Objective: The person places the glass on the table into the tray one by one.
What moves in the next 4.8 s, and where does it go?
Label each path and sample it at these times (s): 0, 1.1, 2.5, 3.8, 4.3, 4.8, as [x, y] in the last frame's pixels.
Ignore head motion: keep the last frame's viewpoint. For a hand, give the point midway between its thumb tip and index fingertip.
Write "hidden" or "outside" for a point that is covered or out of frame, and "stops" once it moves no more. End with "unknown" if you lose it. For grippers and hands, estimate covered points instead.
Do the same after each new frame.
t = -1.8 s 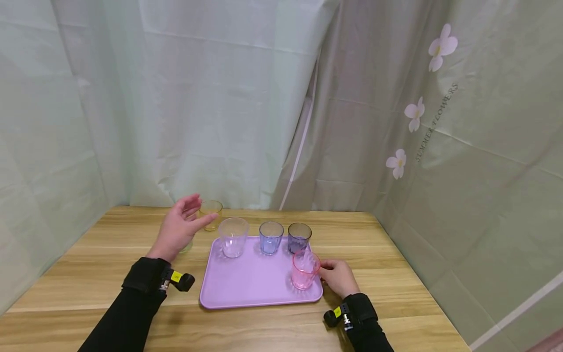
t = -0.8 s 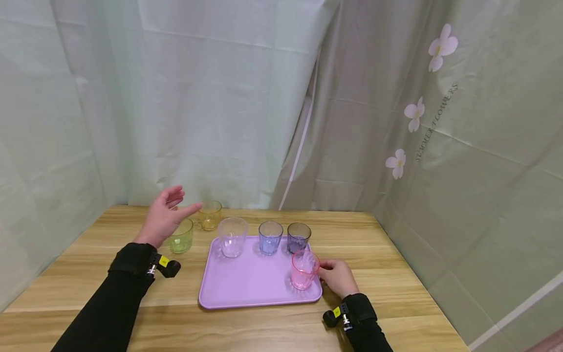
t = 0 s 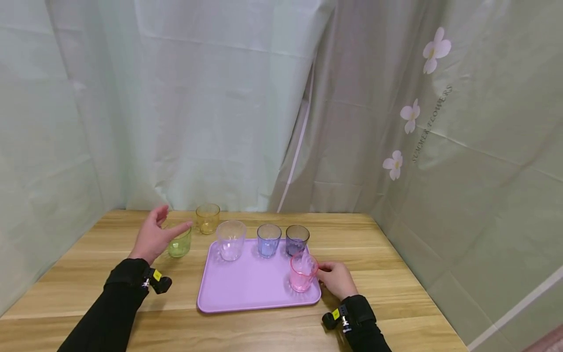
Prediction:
green glass cup: [178, 241] [178, 239] [177, 239] [176, 233] [179, 229] [181, 223]
left hand: [167, 214] [167, 235] [168, 237] [166, 230] [168, 226] [171, 220]

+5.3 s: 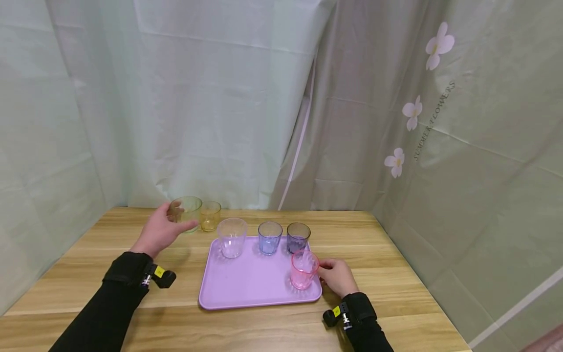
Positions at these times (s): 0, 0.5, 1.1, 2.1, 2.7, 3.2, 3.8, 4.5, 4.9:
green glass cup: [188, 215] [195, 211] [204, 210] [219, 209] [231, 210] [238, 212] [244, 220] [253, 235] [257, 244]
left hand: [178, 212] [186, 208] [196, 208] [211, 208] [224, 209] [231, 212] [238, 219] [248, 236] [252, 247]

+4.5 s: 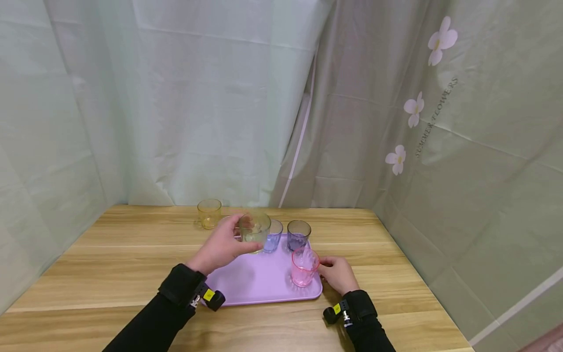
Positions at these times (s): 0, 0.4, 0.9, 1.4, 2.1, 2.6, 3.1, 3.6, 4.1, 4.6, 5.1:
green glass cup: [253, 233] [257, 241] [263, 253] [267, 261] [270, 265] stops
left hand: [248, 234] [252, 245] [256, 255] [260, 262] [263, 268] [264, 270] [262, 266] [259, 261] [254, 254] [250, 249] [244, 246]

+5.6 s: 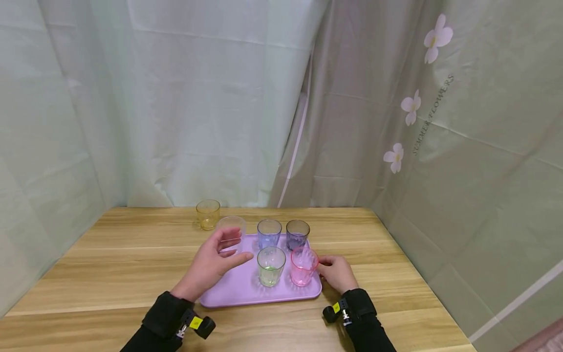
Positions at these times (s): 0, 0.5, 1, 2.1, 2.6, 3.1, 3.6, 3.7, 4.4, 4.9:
left hand: [235, 242] [226, 236] [214, 231] [197, 227] [192, 224] [192, 220] [190, 218] [190, 218] [188, 219] [185, 218]

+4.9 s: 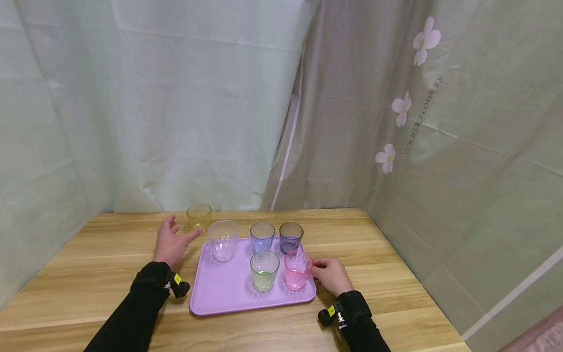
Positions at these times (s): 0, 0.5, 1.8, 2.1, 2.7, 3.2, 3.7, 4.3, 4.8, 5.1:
amber glass cup: [199, 218] [199, 218] [199, 218] [198, 218] [199, 218] [200, 217] [194, 217] [192, 211] [189, 207] [190, 205]
left hand: [176, 222] [175, 221] [181, 216] [182, 216] [186, 215] [186, 215] [181, 213] [178, 207] [175, 201] [176, 199]

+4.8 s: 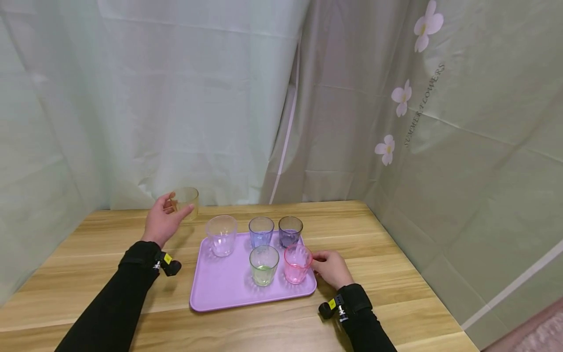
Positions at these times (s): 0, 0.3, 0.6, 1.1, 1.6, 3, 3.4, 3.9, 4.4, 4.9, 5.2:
amber glass cup: [186, 203] [186, 202] [184, 200] [186, 200] [187, 200] [202, 205] [204, 210] [206, 215] [206, 220] [207, 232] [208, 238]

